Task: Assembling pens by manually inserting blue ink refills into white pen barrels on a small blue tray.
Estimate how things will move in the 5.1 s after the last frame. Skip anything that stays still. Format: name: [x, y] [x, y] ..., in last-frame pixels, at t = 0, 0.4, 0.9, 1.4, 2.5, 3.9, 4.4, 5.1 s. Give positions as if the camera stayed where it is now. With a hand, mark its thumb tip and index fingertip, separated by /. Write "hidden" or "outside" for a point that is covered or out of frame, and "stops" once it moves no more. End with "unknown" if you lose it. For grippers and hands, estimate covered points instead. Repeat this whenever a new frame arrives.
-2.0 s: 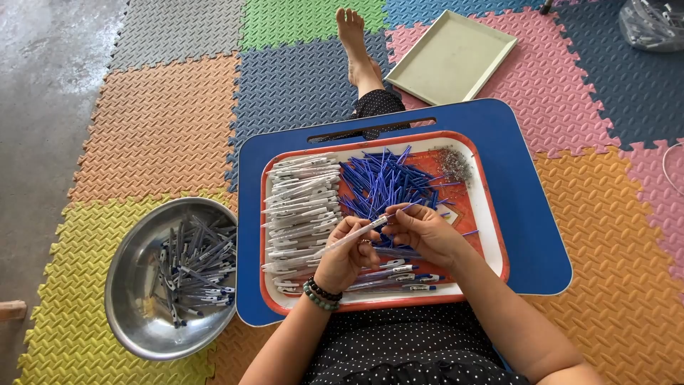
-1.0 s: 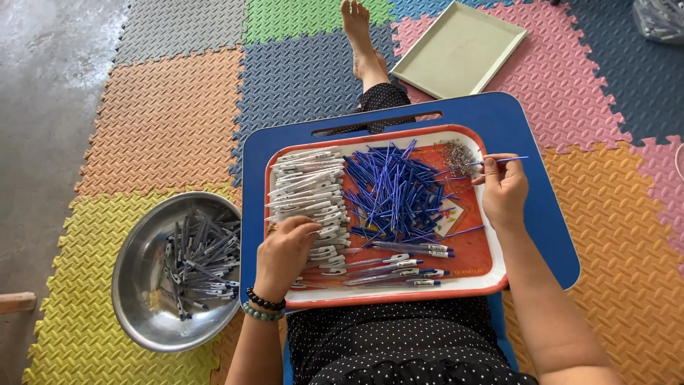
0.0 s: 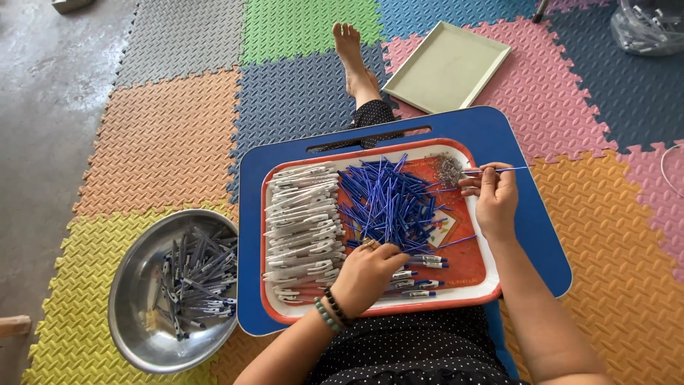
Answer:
white pen barrel: hidden [393, 255] [381, 226] [376, 228] [378, 231] [389, 270] [385, 264] [379, 273]
blue ink refill: [496, 170] [492, 171] [501, 171] [415, 209] [403, 230] hidden hidden hidden
blue ink refill: hidden hidden hidden hidden hidden [444, 191] [395, 217] [406, 212]
left hand: [398, 261]/[407, 261] [407, 257]/[413, 258] [378, 231]/[381, 213] [371, 230]/[371, 208] [377, 236]/[370, 211] [389, 272]/[398, 233] [382, 263]/[387, 221] [382, 256]/[391, 243]
right hand: [494, 169]/[484, 167] [491, 169]/[483, 169] [477, 171]/[489, 168] [386, 218]/[391, 213] [376, 228]/[379, 223] [461, 174]/[449, 174] [407, 205]/[397, 213] [410, 201]/[402, 211]

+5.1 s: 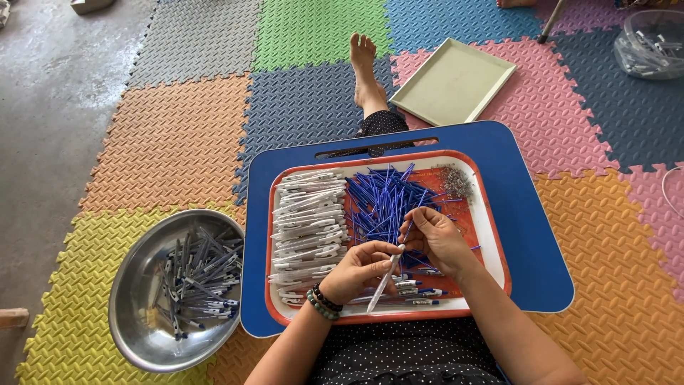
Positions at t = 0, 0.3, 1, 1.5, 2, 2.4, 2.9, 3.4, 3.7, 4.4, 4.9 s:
white pen barrel: [385, 279] [378, 270] [303, 214] hidden hidden hidden hidden hidden hidden hidden hidden
white pen barrel: hidden hidden [381, 279] [381, 279] [381, 279] [376, 276] [381, 243] stops
blue ink refill: [413, 219] [403, 242] [481, 168] [478, 172] [476, 175] [482, 178] [437, 208] [420, 229] [422, 230] [409, 248] [418, 233]
left hand: [388, 263]/[397, 249] [379, 253]/[386, 245] [299, 215]/[307, 203] [328, 226]/[336, 219] [379, 281]/[384, 281] [380, 283]/[380, 285] [380, 241]/[379, 219] stops
right hand: [417, 208]/[409, 218] [407, 216]/[404, 229] [469, 172]/[470, 171] [469, 174]/[468, 173] [464, 183]/[462, 180] [473, 182]/[469, 183] [412, 212]/[413, 209] [390, 234]/[394, 230] [390, 236]/[394, 231] [385, 240]/[387, 237] [387, 236]/[392, 232]

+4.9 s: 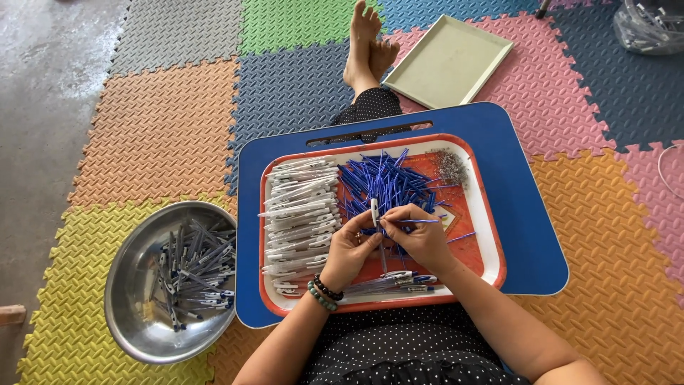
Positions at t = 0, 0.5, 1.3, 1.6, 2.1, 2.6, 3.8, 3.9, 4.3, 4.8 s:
white pen barrel: [378, 232] [378, 233] [388, 247] [388, 247] [371, 231] [370, 232] [377, 235] [376, 234] [375, 234] [385, 246]
blue ink refill: [411, 221] [399, 236] hidden hidden hidden hidden [411, 220] [406, 224] [398, 230] hidden
left hand: [377, 234]/[371, 210] [378, 235]/[369, 210] [386, 253]/[387, 226] [387, 253]/[389, 224] [368, 233]/[364, 206] [368, 232]/[363, 207] [378, 238]/[371, 210] [378, 237]/[370, 209] [378, 236]/[369, 208] [384, 250]/[383, 220]
right hand: [381, 225]/[385, 221] [378, 230]/[378, 225] [396, 207]/[397, 216] [399, 204]/[399, 214] [397, 254]/[413, 255] [400, 229]/[399, 228] [376, 227]/[383, 224] [375, 228]/[382, 225] [374, 226]/[374, 220] [386, 203]/[386, 210]

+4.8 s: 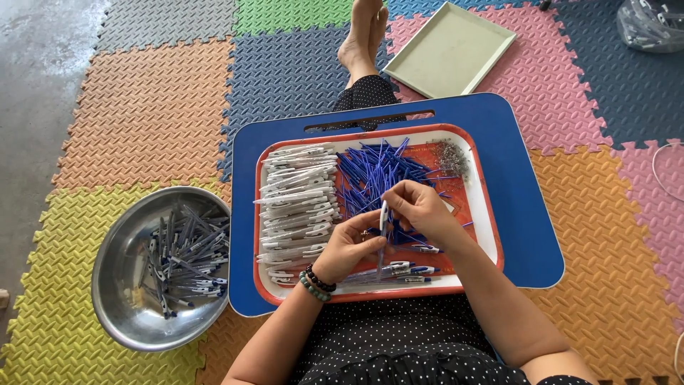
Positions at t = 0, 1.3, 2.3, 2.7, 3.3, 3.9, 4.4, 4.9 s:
white pen barrel: [383, 235] [387, 243] [345, 238] [347, 245] [357, 251] [297, 210] hidden hidden
blue ink refill: hidden [440, 166] [388, 205] [382, 209] [414, 186] [493, 152] [506, 150] [502, 153]
left hand: [382, 239]/[381, 209] [385, 248]/[390, 220] [350, 217]/[359, 217] [352, 223]/[360, 219] [361, 228]/[364, 212] [307, 215]/[310, 199] [307, 210]/[309, 194] [261, 191]/[260, 165]
right hand: [386, 192]/[385, 199] [432, 148]/[442, 167] [400, 191]/[396, 192] [394, 201]/[383, 203] [415, 185]/[411, 185] [486, 150]/[486, 148] [500, 151]/[494, 151] [498, 153]/[493, 153]

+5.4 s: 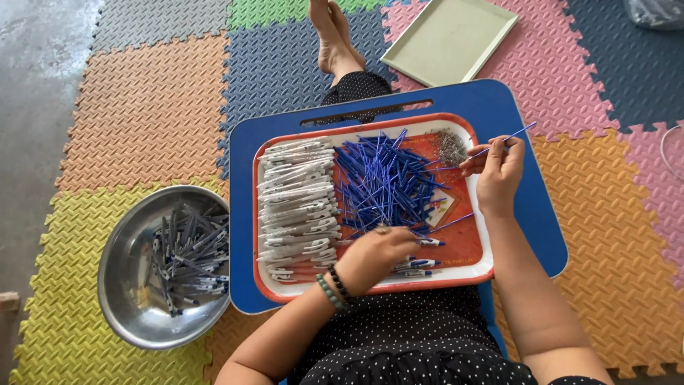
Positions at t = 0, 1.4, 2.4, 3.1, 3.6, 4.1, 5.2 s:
white pen barrel: hidden [362, 208] [369, 212] [366, 212] [381, 228] [382, 237] [370, 237]
blue ink refill: [502, 141] [478, 156] [408, 200] hidden hidden hidden hidden
blue ink refill: hidden hidden hidden hidden hidden [439, 160] [398, 188]
left hand: [407, 251]/[419, 250] [361, 195]/[357, 178] [368, 210]/[364, 186] [363, 208]/[362, 186] [379, 225]/[383, 203] [383, 234]/[390, 212] [372, 221]/[379, 217]
right hand: [504, 141]/[495, 141] [446, 152]/[453, 155] [372, 205]/[377, 202] [389, 195]/[408, 149] [389, 178]/[391, 188] [462, 141]/[448, 145] [409, 173]/[404, 179]

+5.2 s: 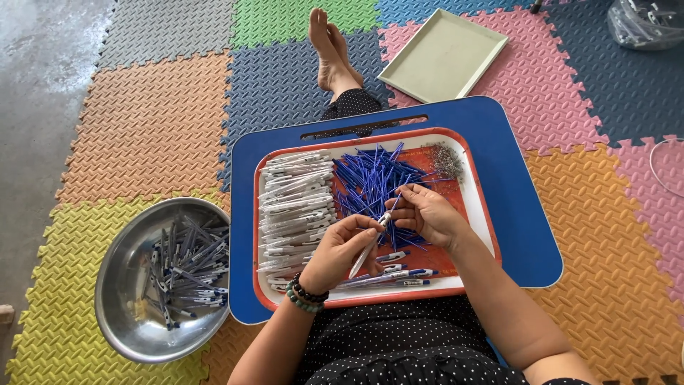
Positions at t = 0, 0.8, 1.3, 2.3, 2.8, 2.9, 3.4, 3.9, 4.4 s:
white pen barrel: [369, 247] [290, 214] hidden hidden hidden hidden hidden hidden hidden
white pen barrel: hidden [373, 261] [374, 258] [374, 238] [375, 238] [375, 239] [368, 257] [371, 258] [369, 264]
blue ink refill: [397, 200] [490, 149] [492, 149] [406, 211] [408, 218] [406, 222] hidden hidden hidden
left hand: [371, 231]/[378, 227] [290, 215]/[292, 210] [376, 259]/[377, 260] [367, 232]/[372, 215] [373, 234]/[372, 215] [374, 235]/[373, 217] [364, 247]/[365, 227] [371, 254]/[375, 231] [369, 257]/[370, 225]
right hand: [407, 185]/[402, 191] [492, 147]/[490, 146] [495, 148]/[489, 146] [378, 225]/[382, 220] [375, 228]/[381, 222] [372, 228]/[380, 224] [386, 231]/[393, 186] [385, 212]/[385, 218] [408, 185]/[403, 188]

